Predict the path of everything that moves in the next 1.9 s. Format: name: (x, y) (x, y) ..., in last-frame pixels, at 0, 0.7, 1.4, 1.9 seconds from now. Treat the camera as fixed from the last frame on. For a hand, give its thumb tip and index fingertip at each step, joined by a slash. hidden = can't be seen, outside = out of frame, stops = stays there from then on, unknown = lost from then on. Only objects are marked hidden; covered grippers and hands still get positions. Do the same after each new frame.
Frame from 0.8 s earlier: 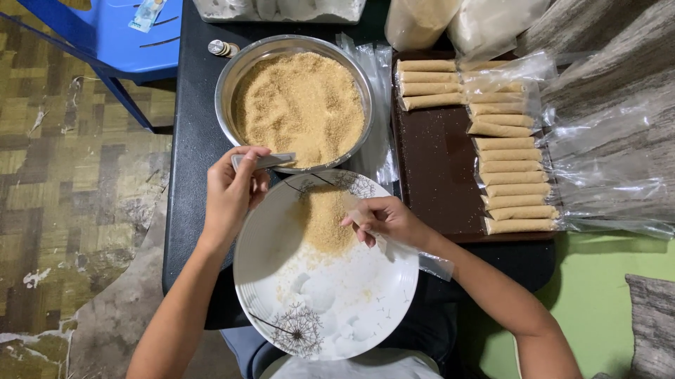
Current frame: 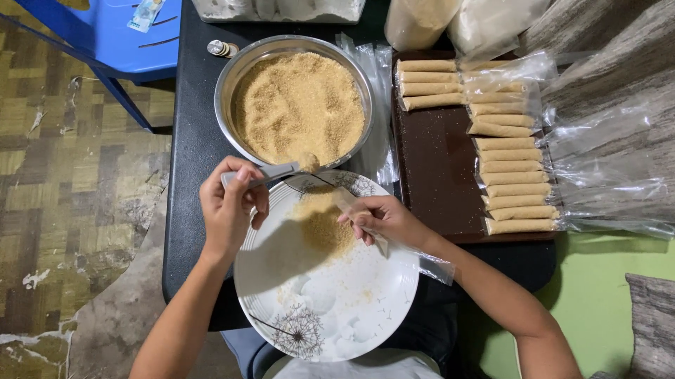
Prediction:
gray measuring spoon: (276, 172) (290, 191) (294, 199) (298, 204)
left hand: (243, 167)/(257, 176) (257, 206)/(273, 211) (263, 215)/(279, 218) (273, 227)/(289, 227)

